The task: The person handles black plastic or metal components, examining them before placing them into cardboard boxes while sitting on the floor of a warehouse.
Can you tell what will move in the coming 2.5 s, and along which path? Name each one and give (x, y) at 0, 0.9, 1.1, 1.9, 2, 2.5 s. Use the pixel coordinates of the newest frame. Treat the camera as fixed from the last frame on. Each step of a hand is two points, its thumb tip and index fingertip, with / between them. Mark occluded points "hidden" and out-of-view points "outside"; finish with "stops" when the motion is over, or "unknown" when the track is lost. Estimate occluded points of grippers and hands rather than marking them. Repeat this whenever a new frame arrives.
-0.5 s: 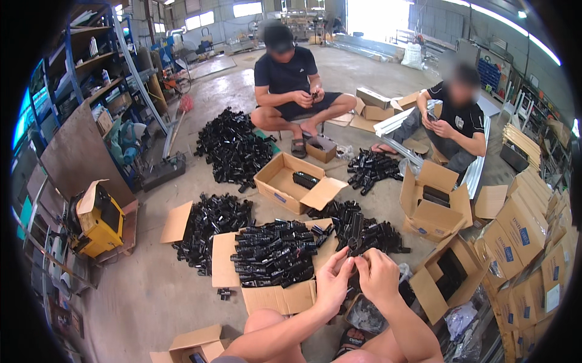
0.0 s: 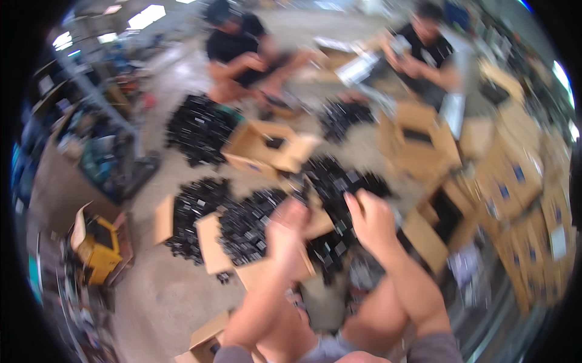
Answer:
black metal bracket component: (301, 190) (224, 225) (223, 225) hidden hidden hidden
left hand: (297, 208)/(299, 208) (218, 239)/(215, 234) (232, 236)/(228, 227) (252, 358)/(258, 359) (233, 362)/(230, 362) (245, 357)/outside
right hand: (349, 200)/(360, 210) (431, 239)/(437, 232) (430, 237)/(437, 230) (420, 241)/(424, 230) (413, 236)/(417, 224) (345, 349)/(332, 345)

